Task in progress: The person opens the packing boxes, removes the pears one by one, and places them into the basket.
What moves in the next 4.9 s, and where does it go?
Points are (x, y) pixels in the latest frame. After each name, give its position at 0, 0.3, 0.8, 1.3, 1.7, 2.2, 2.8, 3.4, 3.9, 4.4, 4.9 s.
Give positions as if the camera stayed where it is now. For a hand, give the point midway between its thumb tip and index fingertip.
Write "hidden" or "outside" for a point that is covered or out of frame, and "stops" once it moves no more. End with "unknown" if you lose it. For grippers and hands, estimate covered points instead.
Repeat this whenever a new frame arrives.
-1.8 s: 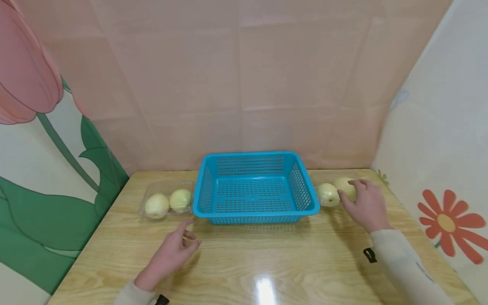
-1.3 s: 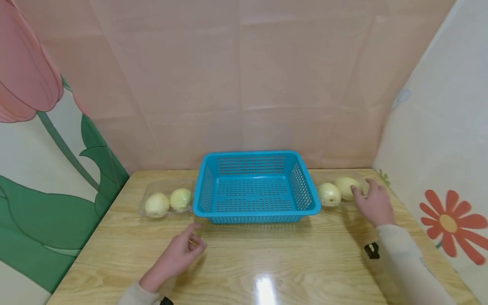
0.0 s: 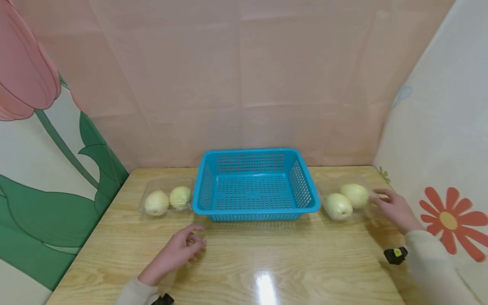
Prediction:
clear plastic clamshell box: (345, 199) (349, 209) (351, 228) (334, 242) (310, 248) (282, 249) (263, 246) (262, 246) (261, 246) (260, 243) (261, 241)
pale yellow pear: (355, 196) (358, 204) (357, 220) (342, 232) (319, 239) (293, 242) (275, 240) (274, 240) stops
pale yellow pear: (338, 207) (341, 217) (342, 238) (324, 251) (297, 255) (268, 255) (248, 251) (246, 251) stops
left hand: (214, 235) (215, 236) (217, 238) (226, 248) (235, 256) (242, 261) (239, 253) (237, 251) (237, 255) (239, 260) (239, 262)
right hand: (381, 193) (386, 203) (388, 217) (371, 235) (351, 248) (323, 257) (303, 258) (300, 257) (295, 243) (253, 262) (237, 264)

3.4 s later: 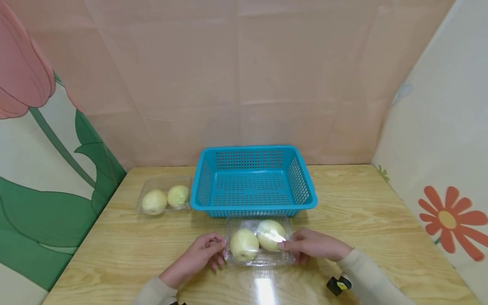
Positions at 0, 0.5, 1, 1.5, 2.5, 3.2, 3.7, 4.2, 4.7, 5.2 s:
left hand: (235, 246) (235, 251) (237, 256) (237, 257) (236, 260) stops
right hand: (297, 252) (293, 239) (251, 257) (235, 259) (237, 260) (233, 255) (256, 256) (258, 251) (259, 249) (260, 240)

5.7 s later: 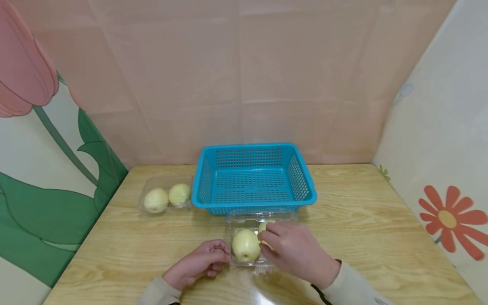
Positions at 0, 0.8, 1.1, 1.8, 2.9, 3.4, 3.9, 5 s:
clear plastic clamshell box: (260, 238) (260, 238) (261, 238) (257, 239) (250, 239) (248, 239) (248, 239) (247, 234)
pale yellow pear: (265, 230) (270, 234) (270, 234) (267, 237) (287, 241) (301, 228) (301, 198) (278, 167)
left hand: (237, 259) (237, 242) (238, 239) (236, 240) (228, 241) stops
right hand: (273, 243) (280, 235) (279, 235) (275, 238) (293, 240) (308, 229) (308, 199) (286, 166)

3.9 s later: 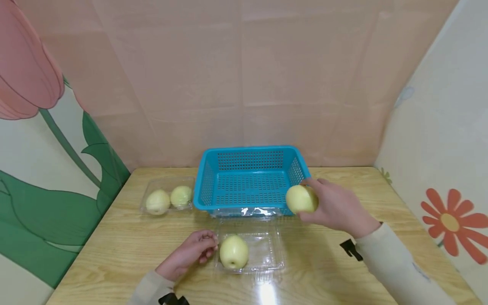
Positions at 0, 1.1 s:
pale yellow pear: (301, 200) (278, 170)
right hand: (309, 201) (287, 168)

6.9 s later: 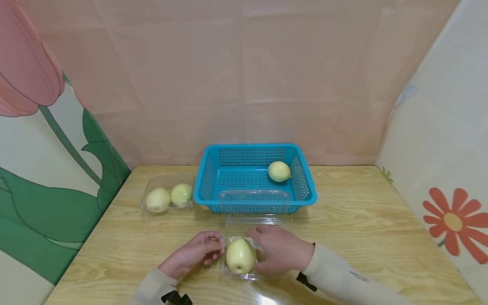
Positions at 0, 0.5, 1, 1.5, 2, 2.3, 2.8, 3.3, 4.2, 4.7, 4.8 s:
pale yellow pear: (240, 256) (241, 256) (241, 256) (241, 255) (247, 252) (253, 248) (271, 244) (292, 244) (304, 209) (296, 192) (293, 188)
right hand: (259, 254) (249, 259) (251, 262) (252, 261) (257, 255) (262, 249) (278, 246) (299, 244) (310, 211) (303, 192) (302, 188)

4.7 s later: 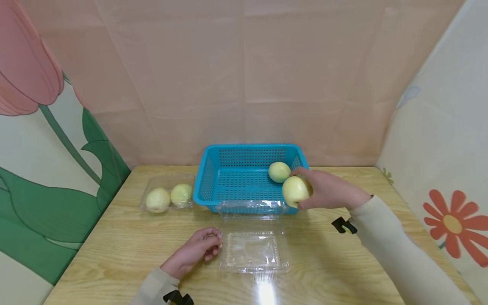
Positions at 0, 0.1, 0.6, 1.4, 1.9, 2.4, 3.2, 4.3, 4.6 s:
pale yellow pear: (297, 192) (294, 189) (283, 176) (276, 179) (278, 186) (281, 190) (277, 196) stops
right hand: (304, 193) (302, 189) (291, 176) (283, 179) (284, 183) (288, 190) (293, 192) (302, 209) (302, 229)

